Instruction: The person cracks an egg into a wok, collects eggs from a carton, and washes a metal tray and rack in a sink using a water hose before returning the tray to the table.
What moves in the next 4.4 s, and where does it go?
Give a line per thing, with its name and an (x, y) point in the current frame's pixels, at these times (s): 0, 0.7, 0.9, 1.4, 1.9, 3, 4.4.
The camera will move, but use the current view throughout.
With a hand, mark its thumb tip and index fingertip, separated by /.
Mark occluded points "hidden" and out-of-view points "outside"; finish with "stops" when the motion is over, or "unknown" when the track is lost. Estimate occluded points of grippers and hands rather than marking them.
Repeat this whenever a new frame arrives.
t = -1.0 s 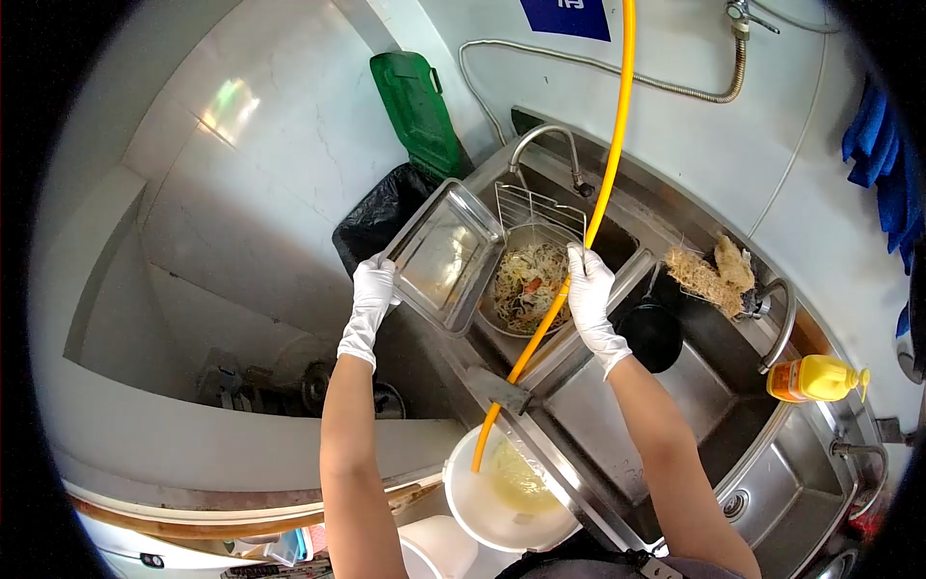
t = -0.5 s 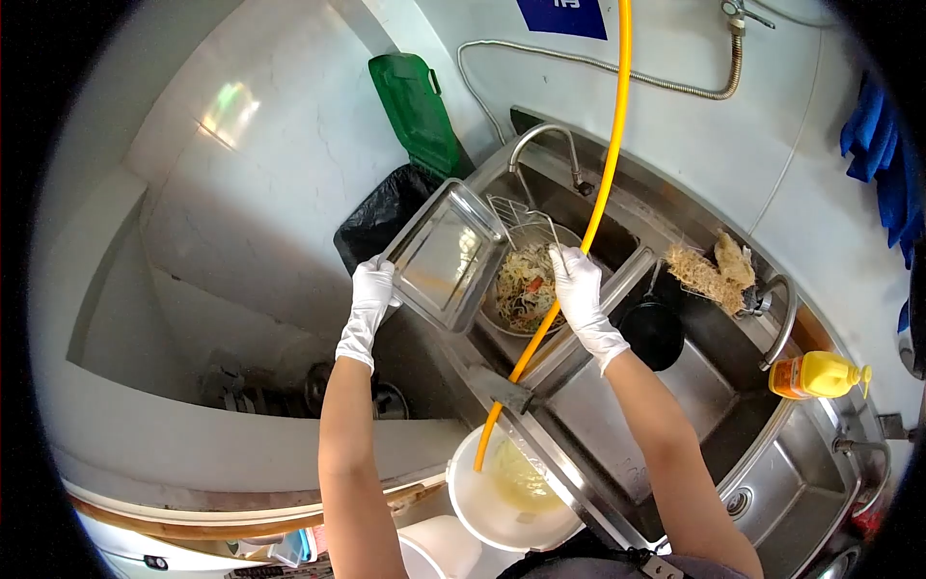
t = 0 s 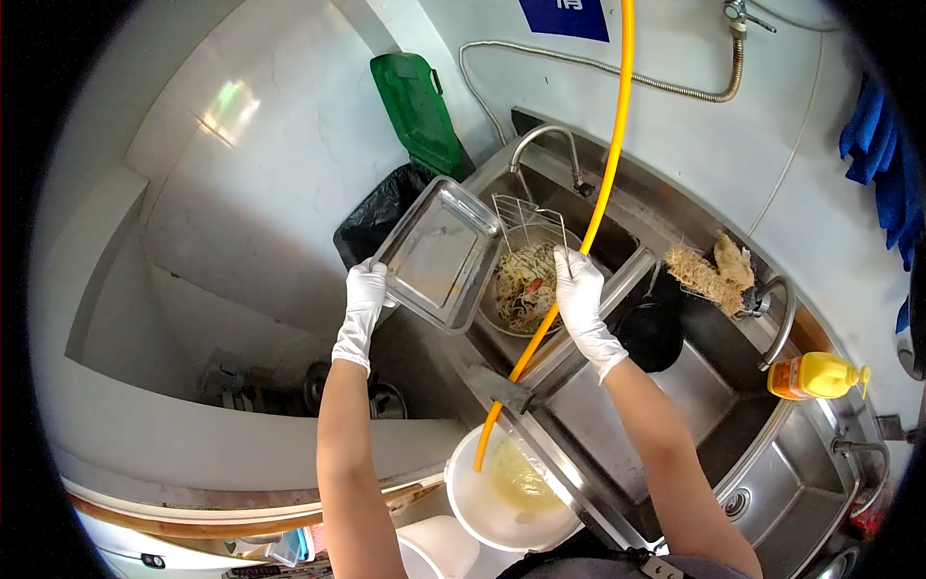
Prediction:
rectangular metal tray: (441, 255) (438, 270) (453, 286) (458, 491) outside hidden hidden
metal wire rack: (530, 226) (526, 212) (449, 300) (459, 496) outside hidden hidden
left hand: (381, 264)/(386, 258) (376, 289)/(386, 287) (399, 332)/(406, 329) (415, 489)/(429, 483) outside unknown
right hand: (558, 254)/(559, 250) (559, 243)/(557, 235) (489, 309)/(487, 305) (492, 518)/(493, 479) outside unknown

